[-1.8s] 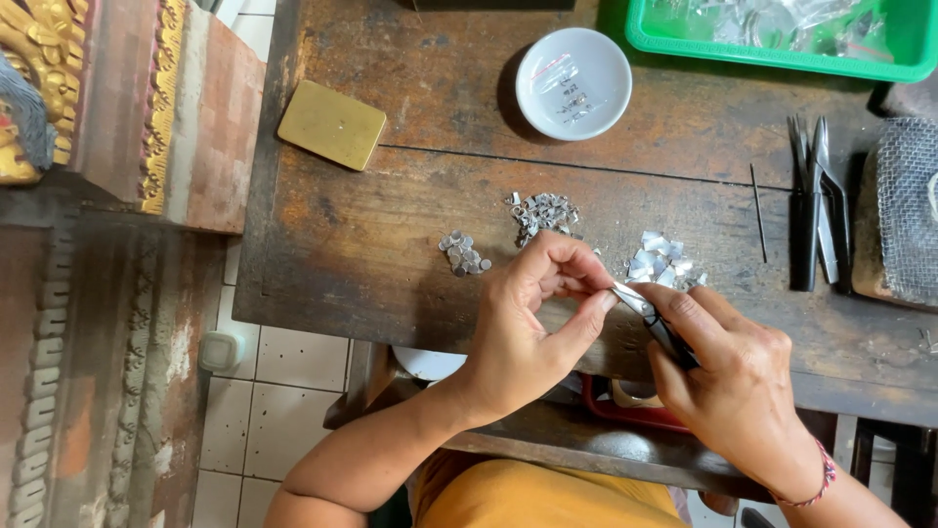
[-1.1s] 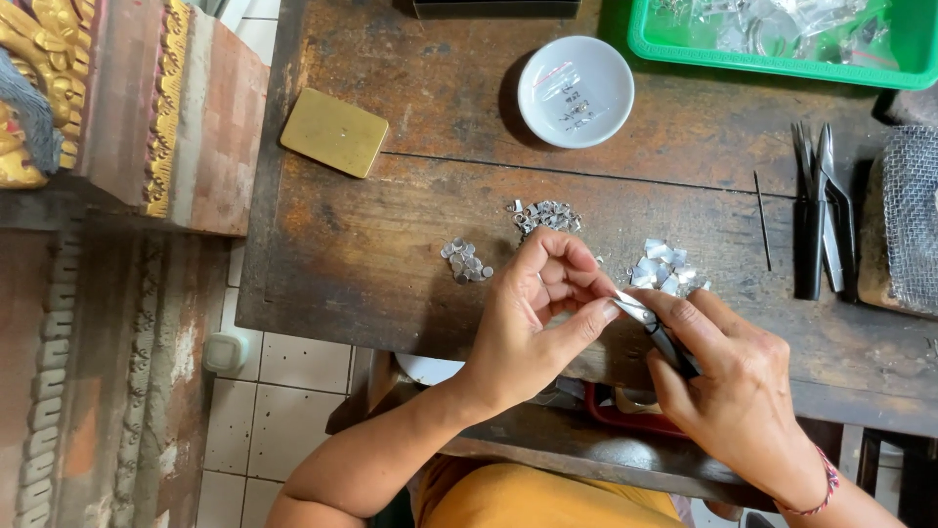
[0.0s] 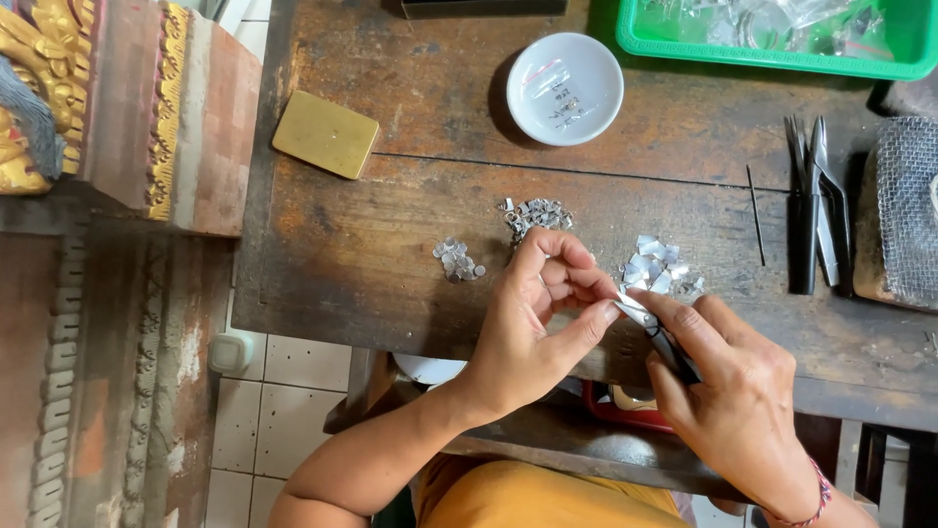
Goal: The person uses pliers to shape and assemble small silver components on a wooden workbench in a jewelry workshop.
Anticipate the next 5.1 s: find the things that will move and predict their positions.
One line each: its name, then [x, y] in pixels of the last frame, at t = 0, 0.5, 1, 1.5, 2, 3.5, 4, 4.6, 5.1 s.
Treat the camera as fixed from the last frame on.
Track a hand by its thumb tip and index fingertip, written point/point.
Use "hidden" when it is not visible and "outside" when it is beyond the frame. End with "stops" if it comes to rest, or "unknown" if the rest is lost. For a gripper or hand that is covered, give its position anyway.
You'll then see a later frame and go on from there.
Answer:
left hand: [614, 308]/[585, 275] [615, 310]/[585, 271] [614, 305]/[582, 266] [608, 304]/[580, 265] [613, 306]/[582, 267] [615, 298]/[621, 275] [624, 308]/[593, 272] stops
right hand: [664, 348]/[636, 293] [670, 357]/[640, 297] [666, 352]/[636, 298] [666, 344]/[639, 290] [667, 356]/[638, 299] [687, 333]/[654, 286] [675, 339]/[643, 289] [670, 354]/[645, 300] [670, 346]/[647, 296]

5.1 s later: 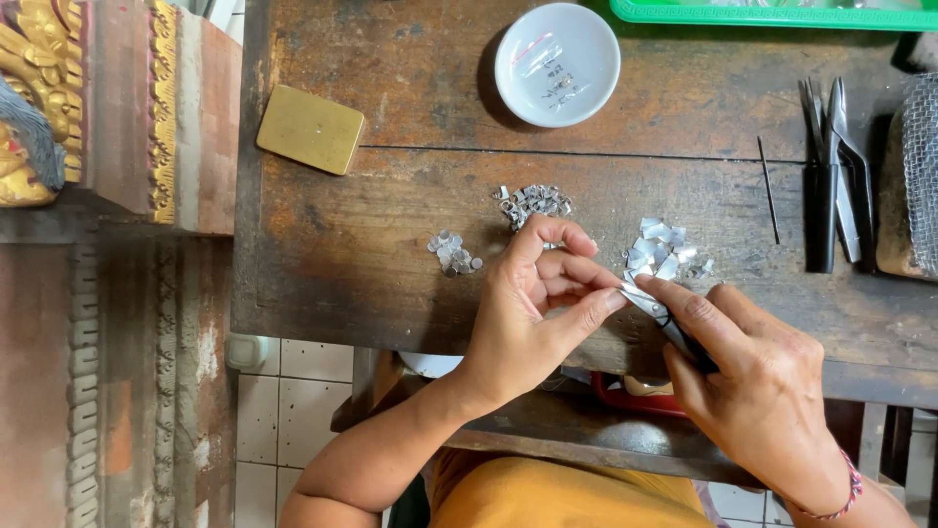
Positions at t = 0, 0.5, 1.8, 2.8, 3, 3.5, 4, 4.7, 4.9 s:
black-handled metal snips: [670, 327] [672, 330] [700, 304] [691, 306] [691, 307] [676, 323] [670, 325] stops
small round silver disc: [623, 289] [623, 292] [611, 277] [611, 275] [611, 273] [624, 282] [624, 289] stops
left hand: [621, 297]/[585, 261] [624, 300]/[589, 262] [615, 291]/[614, 271] [609, 288]/[620, 241] [613, 289]/[606, 248] [622, 295]/[622, 268] [624, 300]/[609, 269] stops
right hand: [676, 334]/[649, 282] [677, 344]/[648, 290] [713, 321]/[680, 263] [704, 327]/[671, 267] [704, 329]/[671, 267] [687, 324]/[660, 271] [682, 322]/[656, 274] [683, 335]/[651, 282] [683, 337]/[651, 282]

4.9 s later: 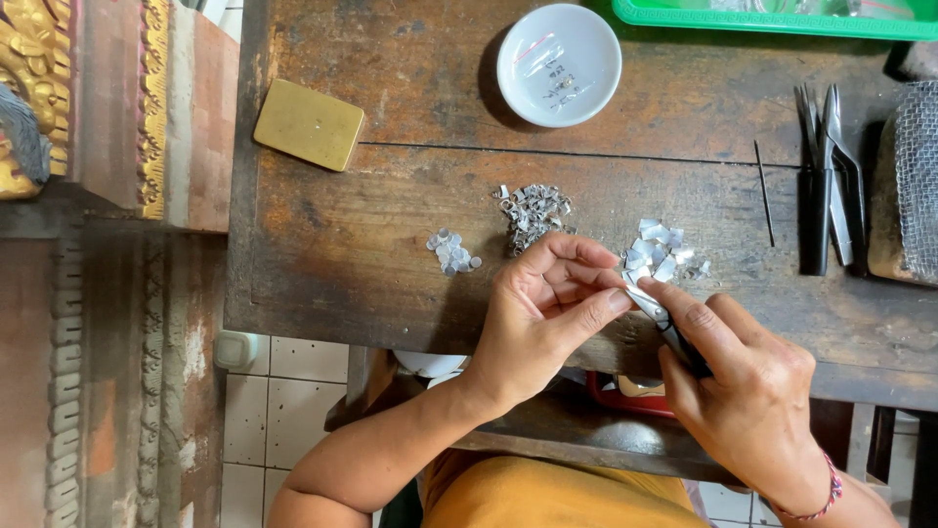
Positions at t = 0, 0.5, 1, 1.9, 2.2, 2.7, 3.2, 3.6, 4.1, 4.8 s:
black-handled metal snips: [670, 331] [667, 329] [665, 330] [693, 313] [727, 295] [692, 337] [662, 379] [637, 414] [603, 462] [592, 452]
brass dapping block: [308, 125] [308, 125] [308, 125] [308, 125] [308, 125] [308, 125] [308, 125] [308, 125] [332, 142] [501, 262]
left hand: [623, 301]/[609, 267] [625, 299]/[602, 269] [626, 303]/[600, 265] [622, 293]/[602, 263] [611, 286]/[597, 260] [485, 262]/[483, 261] [359, 235]/[373, 204] [340, 223]/[315, 170] [373, 153]/[308, 92] [425, 254]/[511, 223]
right hand: [681, 337]/[650, 283] [674, 330]/[651, 282] [669, 342]/[649, 286] [700, 334]/[677, 270] [734, 317]/[713, 252] [706, 325]/[671, 289] [690, 368]/[656, 342] [657, 394]/[602, 381] [632, 425]/[586, 415] [622, 401]/[571, 408]

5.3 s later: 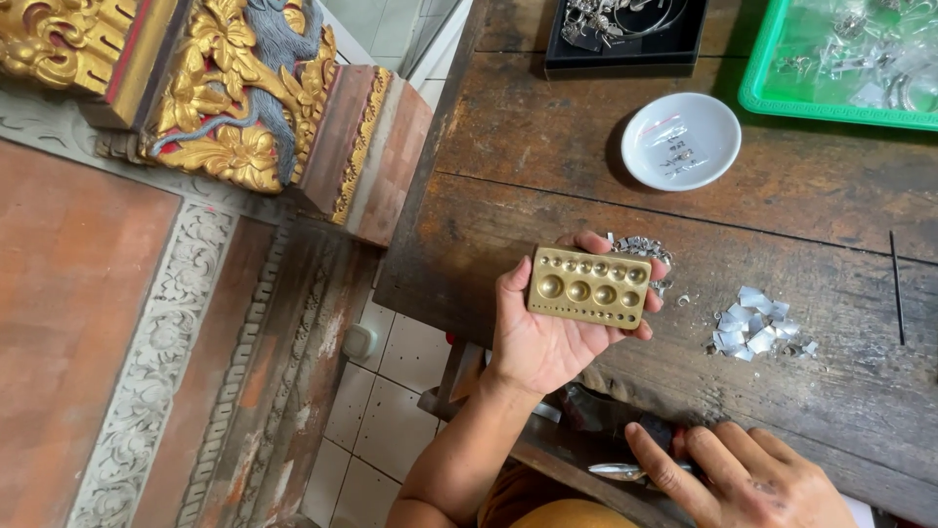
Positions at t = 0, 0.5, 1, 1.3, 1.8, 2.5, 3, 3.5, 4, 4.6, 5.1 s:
black-handled metal snips: [645, 474] [647, 468] [642, 471] [639, 473] [643, 481] [650, 487] [655, 481] [817, 408] [771, 412] stops
brass dapping block: [589, 287] [588, 286] [506, 207] [486, 169] [484, 178] stops
flat silver sheet piece: hidden hidden hidden hidden hidden hidden hidden [742, 316] [731, 320] [716, 309] [753, 347]
left hand: [532, 257]/[602, 252] [533, 258]/[602, 251] [503, 215]/[533, 189] [521, 178]/[503, 151] [593, 218]/[568, 161] [699, 307]/[718, 291] [766, 334]/[775, 334] [737, 331]/[742, 318] [723, 344]/[718, 324] [716, 316]/[713, 309] [742, 364]/[738, 348]
right hand: [691, 443]/[636, 425] [694, 439]/[637, 419] [689, 440]/[634, 419] [669, 458]/[633, 423] [684, 469]/[640, 432] [687, 468]/[647, 442] [690, 463]/[651, 439] [758, 426]/[754, 401] [718, 437]/[716, 414] [725, 431]/[718, 406] [722, 434]/[715, 406]

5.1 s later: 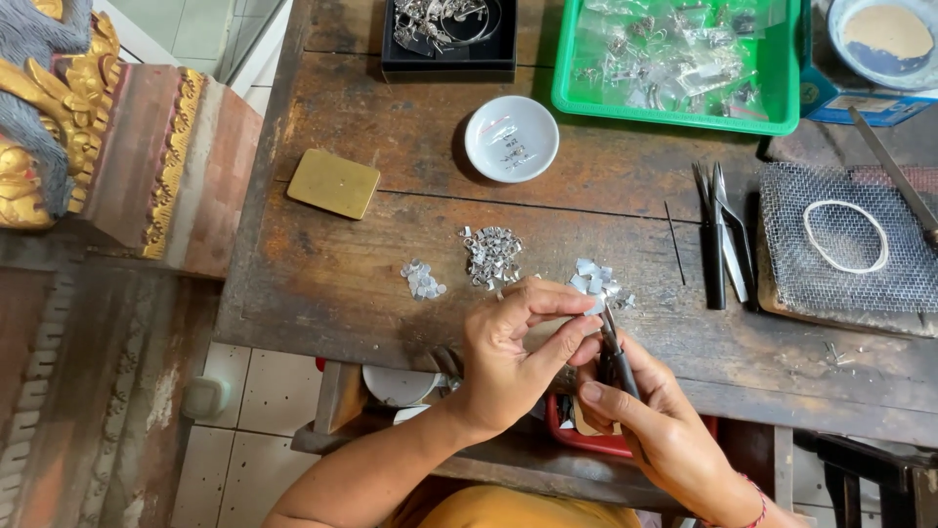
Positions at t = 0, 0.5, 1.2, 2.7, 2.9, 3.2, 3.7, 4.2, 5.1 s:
black-handled metal snips: [619, 358] [620, 359] [616, 370] [611, 395] [608, 397] [608, 398] [605, 402] [602, 406] [610, 403]
flat silver sheet piece: [595, 305] [597, 312] [594, 319] [595, 345] [592, 350] [591, 351] [588, 355] [584, 355] [594, 354]
left hand: [590, 321]/[585, 308] [593, 328]/[588, 312] [579, 323]/[575, 337] [593, 344]/[581, 359] [591, 351]/[574, 362] [592, 353]/[574, 364] [589, 359]/[568, 365] [589, 358]/[566, 365] [594, 358]/[578, 366]
right hand: [585, 387]/[576, 365] [586, 387]/[582, 375] [584, 388]/[585, 388] [576, 419]/[582, 410] [573, 423]/[580, 417] [575, 426]/[580, 420] [577, 432]/[575, 422] [577, 445]/[575, 426] [576, 429]/[582, 425]

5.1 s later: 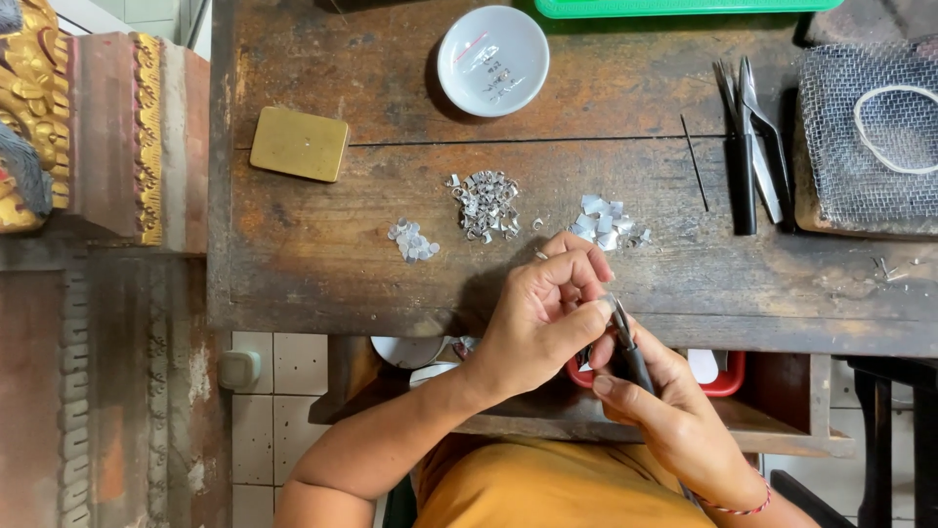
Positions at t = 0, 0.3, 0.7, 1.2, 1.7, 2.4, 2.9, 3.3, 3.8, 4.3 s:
left hand: [609, 306]/[591, 317] [607, 314]/[591, 328] [604, 313]/[589, 325] [595, 316]/[577, 324] [596, 317]/[578, 323] [611, 306]/[599, 313] [603, 310]/[583, 326] [596, 309]/[577, 326] [603, 304]/[591, 319] [589, 320]/[582, 336]
right hand: [596, 379]/[601, 374] [598, 390]/[602, 380] [598, 394]/[605, 383] [598, 396]/[589, 377] [600, 399]/[599, 382] [603, 381]/[609, 373] [595, 385]/[597, 374] [596, 395]/[599, 379] [595, 377]/[601, 367] [591, 386]/[594, 374]

